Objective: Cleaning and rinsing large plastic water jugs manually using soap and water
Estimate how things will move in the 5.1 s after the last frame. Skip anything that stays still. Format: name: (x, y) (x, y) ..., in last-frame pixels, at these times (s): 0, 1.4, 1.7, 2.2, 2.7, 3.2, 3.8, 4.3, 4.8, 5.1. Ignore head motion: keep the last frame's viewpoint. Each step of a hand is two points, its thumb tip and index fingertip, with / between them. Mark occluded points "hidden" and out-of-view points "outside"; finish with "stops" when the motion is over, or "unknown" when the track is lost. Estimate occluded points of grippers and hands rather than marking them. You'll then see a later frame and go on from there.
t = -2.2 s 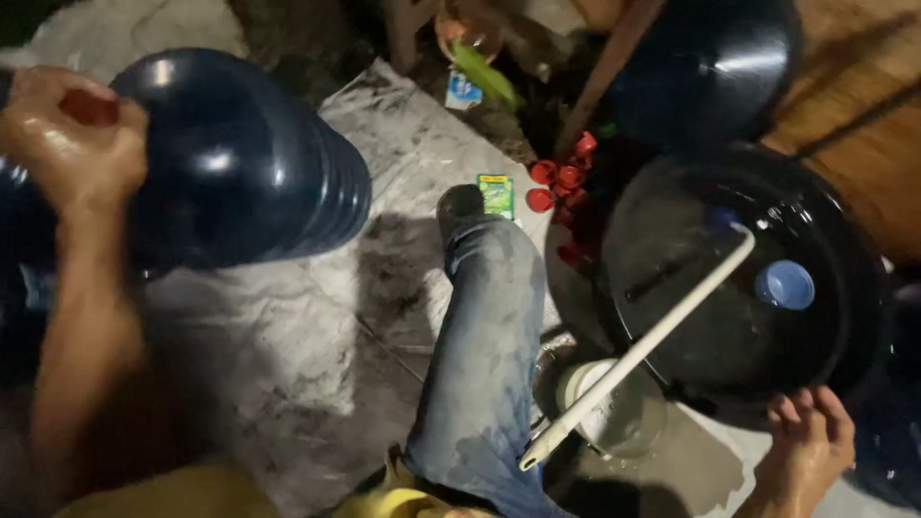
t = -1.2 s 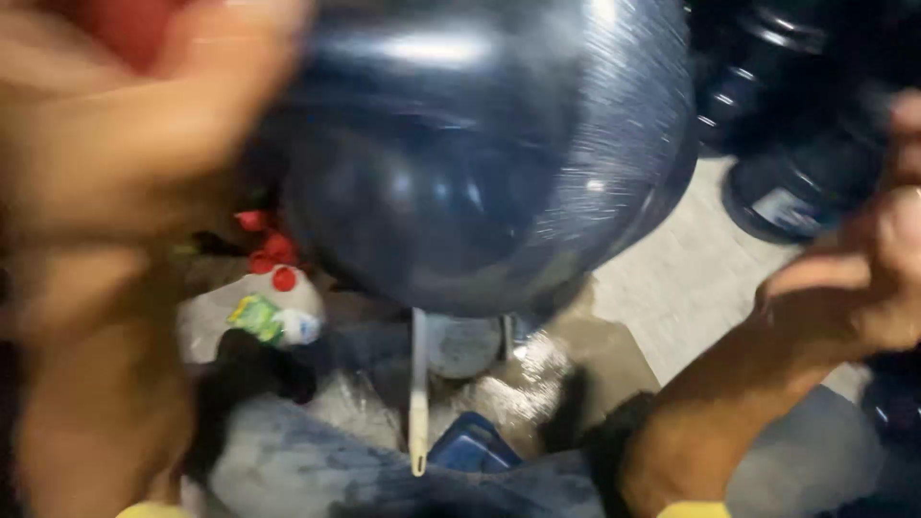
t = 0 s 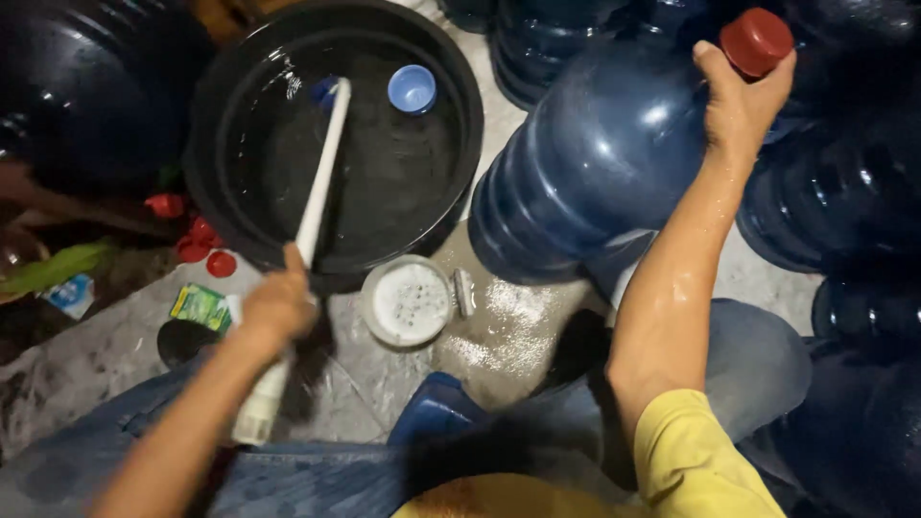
large blue water jug with red cap: (597, 158) (643, 239) (650, 245) (613, 215) (631, 208) (643, 200) (656, 211) (647, 211) (647, 218) (653, 217)
long white-handled bottle brush: (305, 245) (290, 151) stops
small hand scrub brush: (463, 292) (460, 262) (493, 290) (409, 281) (416, 289) (578, 184) (703, 118) (696, 122) (642, 79) (625, 135)
left hand: (302, 312)/(286, 248) (471, 296)/(465, 280) (485, 309)/(476, 302) (392, 292)/(393, 291) (412, 322)/(409, 289) (516, 244)/(534, 189) (631, 216)/(653, 182) (641, 206)/(673, 173) (611, 150)/(623, 112) (590, 170)/(598, 130)
right hand: (699, 50)/(750, 33) (892, 212)/(901, 222) (899, 219)/(913, 230) (781, 142)/(832, 151) (767, 176)/(822, 161) (733, 145)/(794, 132) (784, 177)/(836, 159) (772, 173)/(824, 153) (768, 178)/(822, 161) (779, 183)/(826, 167)

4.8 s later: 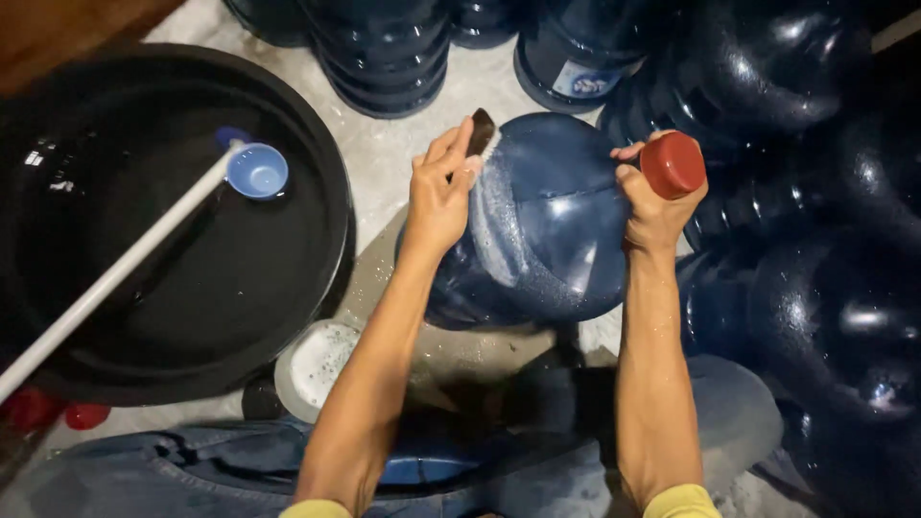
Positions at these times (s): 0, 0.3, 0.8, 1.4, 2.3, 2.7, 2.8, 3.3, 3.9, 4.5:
large blue water jug with red cap: (530, 223) (534, 218) (511, 219) (443, 232) (433, 237) (435, 224) (437, 224) (442, 223) (439, 225) (442, 256)
small hand scrub brush: (478, 141) (474, 202) (433, 185) (346, 200) (398, 315) (366, 276) (361, 257) (437, 283) (441, 290) (434, 311)
left hand: (473, 173)/(470, 133) (460, 197)/(453, 156) (432, 227)/(433, 189) (362, 245)/(353, 208) (408, 325)/(368, 294) (396, 299)/(360, 271) (397, 292)/(372, 264) (409, 282)/(416, 251) (413, 295)/(423, 265) (411, 321)/(432, 286)
right hand: (619, 158)/(656, 132) (628, 159)/(660, 135) (535, 154)/(574, 126) (429, 186)/(474, 148) (424, 182)/(473, 146) (432, 176)/(471, 137) (429, 174)/(467, 133) (426, 173)/(460, 128) (422, 194)/(457, 149) (460, 251)/(497, 206)

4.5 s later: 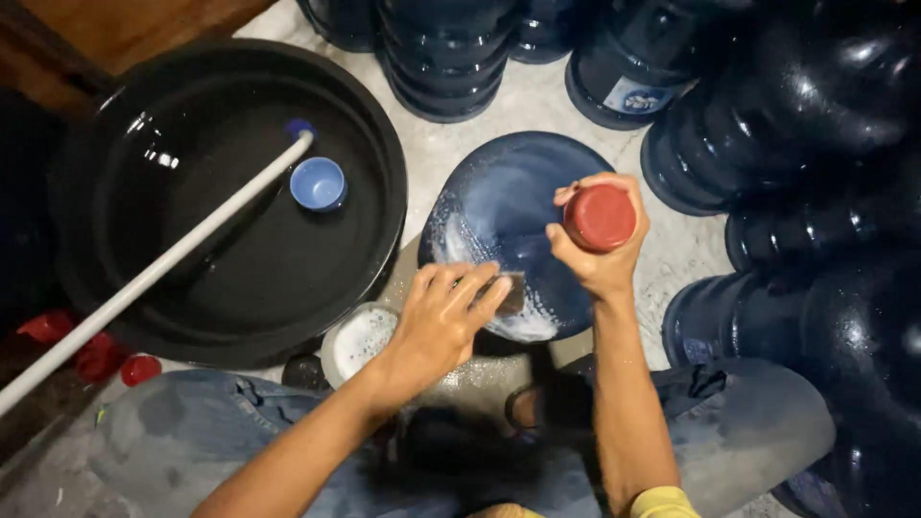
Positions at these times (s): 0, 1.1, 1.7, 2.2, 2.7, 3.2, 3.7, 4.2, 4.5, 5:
large blue water jug with red cap: (521, 237) (547, 251) (543, 250) (548, 260) (551, 252) (550, 237) (515, 226) (507, 232) (513, 248) (537, 244)
small hand scrub brush: (504, 292) (512, 222) (581, 261) (542, 180) (508, 176) (533, 269) (478, 251) (483, 269) (473, 259) (527, 286)
left hand: (479, 300)/(506, 267) (494, 253)/(514, 220) (557, 260)/(576, 229) (531, 222)/(536, 186) (503, 217)/(499, 180) (532, 288)/(526, 254) (467, 255)/(470, 236) (485, 298)/(492, 270) (480, 281)/(483, 251) (507, 313)/(516, 272)
right hand: (538, 234)/(580, 194) (592, 211)/(636, 186) (657, 225)/(687, 190) (672, 242)/(698, 202) (665, 220)/(690, 185) (655, 180)/(681, 152) (514, 190)/(567, 153) (489, 190)/(541, 149) (515, 218)/(572, 164) (523, 207)/(562, 163)

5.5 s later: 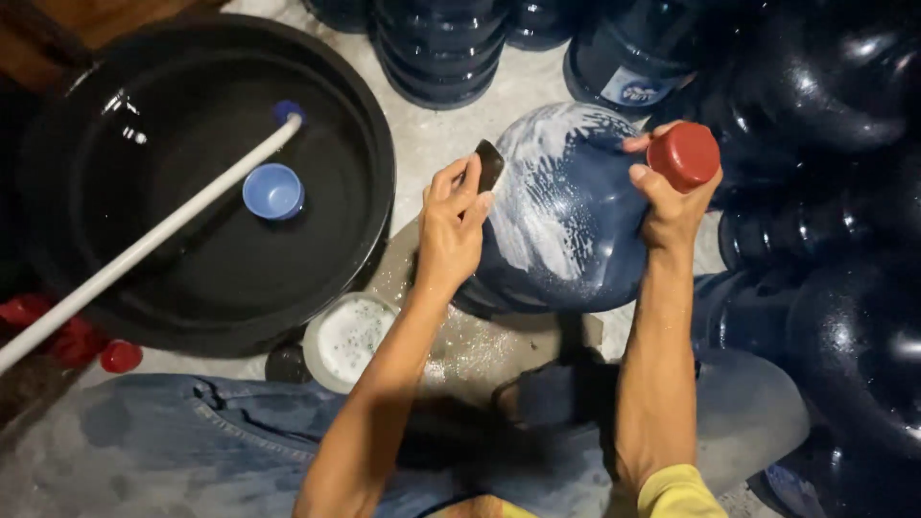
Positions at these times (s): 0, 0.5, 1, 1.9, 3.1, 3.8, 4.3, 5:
large blue water jug with red cap: (550, 211) (551, 204) (522, 198) (540, 199) (508, 214) (510, 221) (542, 193) (555, 197)
small hand scrub brush: (486, 167) (492, 239) (443, 248) (473, 173) (452, 214) (435, 186) (522, 245) (518, 213)
left hand: (491, 210)/(484, 173) (505, 264)/(489, 224) (447, 253)/(420, 226) (472, 225)/(474, 182) (440, 251)/(448, 213) (445, 216)/(452, 206) (515, 261)/(504, 224) (521, 242)/(514, 212)
right hand: (630, 166)/(656, 129) (625, 159)/(658, 124) (519, 138)/(565, 108) (590, 162)/(619, 130) (490, 173)/(536, 143) (531, 145)/(553, 120) (615, 111)/(628, 88) (644, 113)/(657, 103)

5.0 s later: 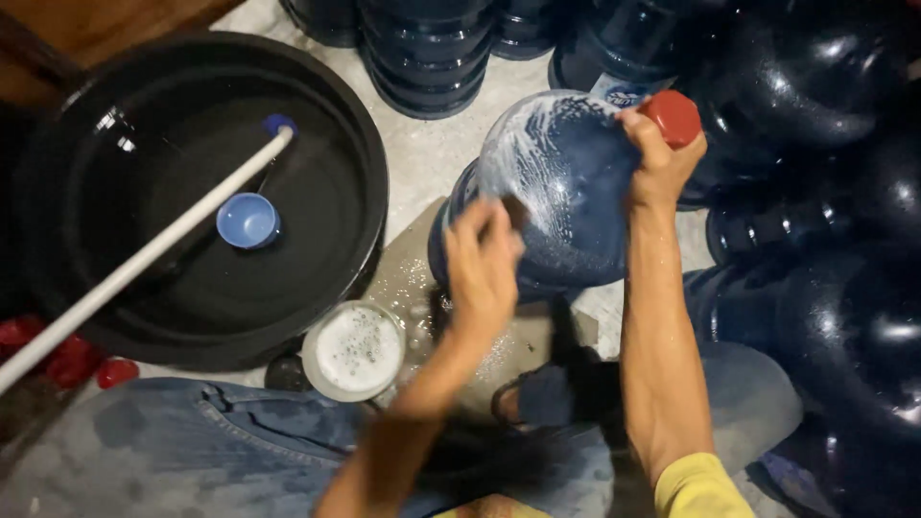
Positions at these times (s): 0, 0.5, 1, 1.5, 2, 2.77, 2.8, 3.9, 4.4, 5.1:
large blue water jug with red cap: (544, 199) (516, 207) (509, 206) (504, 222) (528, 202) (504, 213) (503, 210) (509, 197) (511, 196) (510, 205)
small hand scrub brush: (509, 214) (506, 250) (449, 242) (517, 273) (471, 155) (452, 165) (456, 167) (460, 189) (493, 254) (525, 268)
left hand: (513, 242)/(505, 214) (479, 262)/(493, 234) (459, 270)/(450, 238) (503, 281)/(503, 255) (484, 201)/(469, 170) (463, 204)/(457, 169) (466, 207)/(462, 172) (471, 225)/(455, 192) (480, 252)/(462, 221) (517, 280)/(511, 249)
right hand: (626, 116)/(638, 107) (516, 139)/(545, 127) (515, 178)/(539, 129) (601, 142)/(612, 118) (649, 121)/(657, 104) (583, 144)/(615, 130) (577, 146)/(609, 128) (606, 129)/(636, 112) (606, 138)/(641, 130) (633, 130)/(662, 112)

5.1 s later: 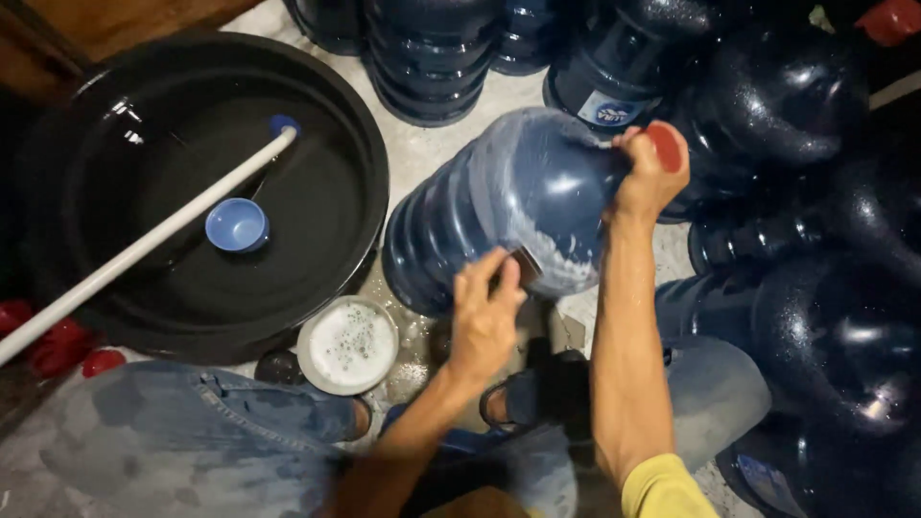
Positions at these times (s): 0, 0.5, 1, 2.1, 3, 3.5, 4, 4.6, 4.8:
large blue water jug with red cap: (507, 209) (512, 205) (508, 215) (494, 224) (484, 197) (481, 223) (494, 212) (513, 194) (512, 196)
small hand scrub brush: (521, 266) (518, 218) (502, 128) (489, 153) (470, 245) (443, 260) (356, 325) (504, 232) (471, 146)
left hand: (513, 278)/(508, 248) (506, 230)/(506, 198) (513, 164)/(515, 145) (478, 183)/(492, 161) (474, 292)/(486, 259) (455, 282)/(457, 252) (366, 336)/(357, 332) (475, 248)/(499, 217) (463, 173)/(464, 154)
right hand: (622, 141)/(649, 125) (631, 138)/(654, 121) (592, 142)/(622, 125) (553, 155)/(588, 133) (487, 193)/(526, 136) (453, 206)/(513, 163) (511, 147)/(564, 113) (515, 144)/(555, 125) (509, 147)/(550, 123)

